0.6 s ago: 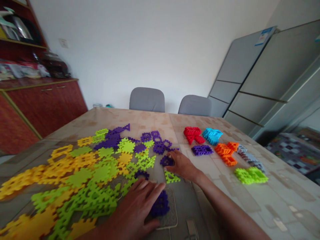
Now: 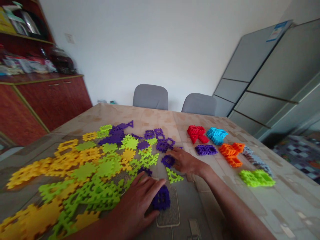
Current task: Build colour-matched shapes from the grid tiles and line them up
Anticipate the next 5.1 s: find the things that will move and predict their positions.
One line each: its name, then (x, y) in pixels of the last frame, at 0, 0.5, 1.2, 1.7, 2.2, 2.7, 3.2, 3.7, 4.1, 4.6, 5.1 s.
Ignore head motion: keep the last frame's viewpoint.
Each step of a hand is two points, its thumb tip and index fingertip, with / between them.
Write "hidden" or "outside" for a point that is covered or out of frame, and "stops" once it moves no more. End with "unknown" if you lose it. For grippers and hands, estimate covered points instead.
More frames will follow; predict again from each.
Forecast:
stack of purple window tiles: (161, 199) (160, 199) (161, 200) (165, 203) (165, 198) (167, 199) (168, 197) (161, 196) stops
purple square tile: (168, 161) (170, 160) (177, 179) (179, 185) (182, 185) (183, 184) (185, 182) (185, 179) (163, 190) hidden hidden
purple open-frame tile stack: (145, 172) (145, 172) (145, 172) (145, 172) (145, 172) (145, 172) (145, 172) (145, 172) (145, 172) (146, 179) (143, 178)
left hand: (151, 210)/(166, 182) (153, 214)/(166, 182) (147, 189)/(161, 166) (156, 215)/(166, 180) (156, 212)/(168, 181) (155, 210)/(171, 182) (161, 204)/(177, 182) (159, 210)/(167, 178) (136, 178)/(143, 163) (142, 188)/(153, 176) (134, 184)/(150, 173)
right hand: (176, 166)/(166, 157) (176, 166)/(166, 155) (177, 190)/(175, 175) (188, 201)/(174, 179) (186, 202)/(177, 180) (185, 198)/(178, 178) (188, 193)/(181, 176) (186, 191)/(182, 176) (164, 212)/(162, 186) (169, 156)/(165, 149) (164, 153)/(163, 145)

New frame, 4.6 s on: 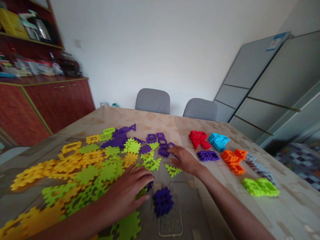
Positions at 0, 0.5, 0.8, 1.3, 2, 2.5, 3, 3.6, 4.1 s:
purple open-frame tile stack: (149, 185) (145, 183) (143, 184) (141, 185) (145, 180) (164, 180) (186, 195) stops
purple square tile: (163, 151) (162, 152) (161, 152) (162, 156) (165, 196) hidden hidden hidden hidden
left hand: (144, 194)/(155, 181) (136, 189)/(152, 178) (136, 190)/(151, 181) (132, 194)/(149, 181) (139, 187)/(152, 170) (155, 188)/(164, 164) (141, 198)/(155, 183) (162, 222)/(172, 185) (157, 215)/(170, 184)
right hand: (172, 161)/(167, 154) (166, 158)/(165, 150) (164, 160)/(160, 147) (164, 165)/(160, 153) (170, 217)/(162, 190) (168, 197)/(166, 171) (191, 209)/(182, 185) (176, 162)/(174, 155) (170, 162)/(169, 150)

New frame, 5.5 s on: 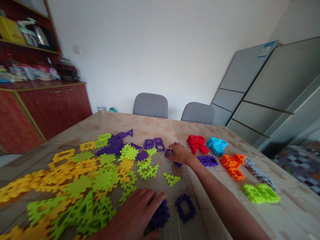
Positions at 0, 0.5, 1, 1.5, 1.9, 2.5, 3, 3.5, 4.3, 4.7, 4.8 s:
purple square frame tile: (170, 154) (186, 205) hidden hidden hidden hidden hidden hidden hidden hidden hidden
purple round-hole tile: (170, 153) (186, 205) hidden hidden hidden hidden hidden hidden hidden hidden hidden
purple window tile: (149, 143) (149, 143) (149, 143) (149, 143) (149, 143) (150, 147) stops
purple square frame tile: (160, 147) (160, 147) (160, 147) (160, 147) (160, 147) (160, 147) (160, 147) (160, 147) (160, 147) (161, 155) (161, 155)
left hand: (152, 237)/(166, 199) (143, 194)/(153, 177) (148, 156)/(150, 148) (147, 144)/(146, 140) (151, 145)/(152, 140) (152, 146)/(152, 143) (152, 148)/(152, 144) (149, 141)/(149, 138) (152, 153)/(152, 147) (153, 152)/(154, 145) (152, 154)/(155, 142)
right hand: (171, 158)/(169, 151) (200, 213)/(180, 198) (188, 219)/(181, 185) (191, 205)/(177, 181) (168, 154)/(161, 147) (161, 147)/(161, 144) (161, 146)/(160, 143) unknown

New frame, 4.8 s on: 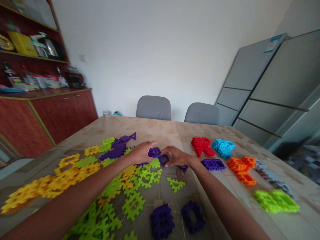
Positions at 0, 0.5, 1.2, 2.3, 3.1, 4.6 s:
purple window tile: (154, 152) (158, 208) hidden hidden hidden hidden
purple square frame tile: (163, 159) (165, 161) (165, 161) (165, 160) (156, 150) hidden
left hand: (155, 157)/(158, 145) (148, 222)/(166, 184) (154, 234)/(169, 198) outside/(168, 199) outside/(168, 201) (150, 237)/(167, 200)
right hand: (166, 168)/(161, 157) (176, 175)/(170, 170) (180, 218)/(181, 222) (167, 166)/(162, 155) (159, 156)/(152, 146) outside/(180, 198)

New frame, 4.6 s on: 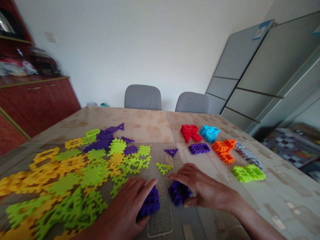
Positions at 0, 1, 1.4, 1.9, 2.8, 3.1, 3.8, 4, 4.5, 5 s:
stack of purple window tiles: (150, 201) (181, 157) (183, 150) (188, 166) (163, 209) (164, 208) (173, 187) (172, 197) (155, 215) (157, 214)
purple open-frame tile stack: (179, 193) (207, 144) (214, 156) (206, 175) stops
left hand: (139, 214)/(156, 183) (178, 166)/(182, 142) (183, 158)/(185, 143) (185, 175)/(190, 156) (153, 230)/(162, 190) (153, 226)/(166, 189) (162, 196)/(175, 171) (158, 206)/(175, 180) outside/(157, 195) (150, 231)/(161, 195)
right hand: (185, 211)/(167, 179) (208, 152)/(198, 137) (215, 163)/(205, 147) (206, 179)/(199, 164) (174, 229)/(173, 207) (181, 220)/(180, 204) (193, 202)/(192, 199) (193, 202)/(190, 199) (182, 212)/(179, 205) (173, 227)/(171, 218)

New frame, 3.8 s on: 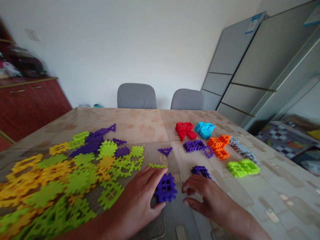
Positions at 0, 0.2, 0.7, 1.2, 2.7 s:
stack of purple window tiles: (166, 188) (164, 200) (148, 219) (150, 218) (194, 142)
left hand: (155, 199)/(167, 172) (149, 210)/(167, 181) outside/(149, 198) (142, 236)/(153, 198) (195, 144)/(192, 137)
right hand: (186, 203)/(185, 199) (186, 203)/(184, 200) (176, 214)/(172, 207) (166, 231)/(163, 221) (214, 162)/(210, 162)

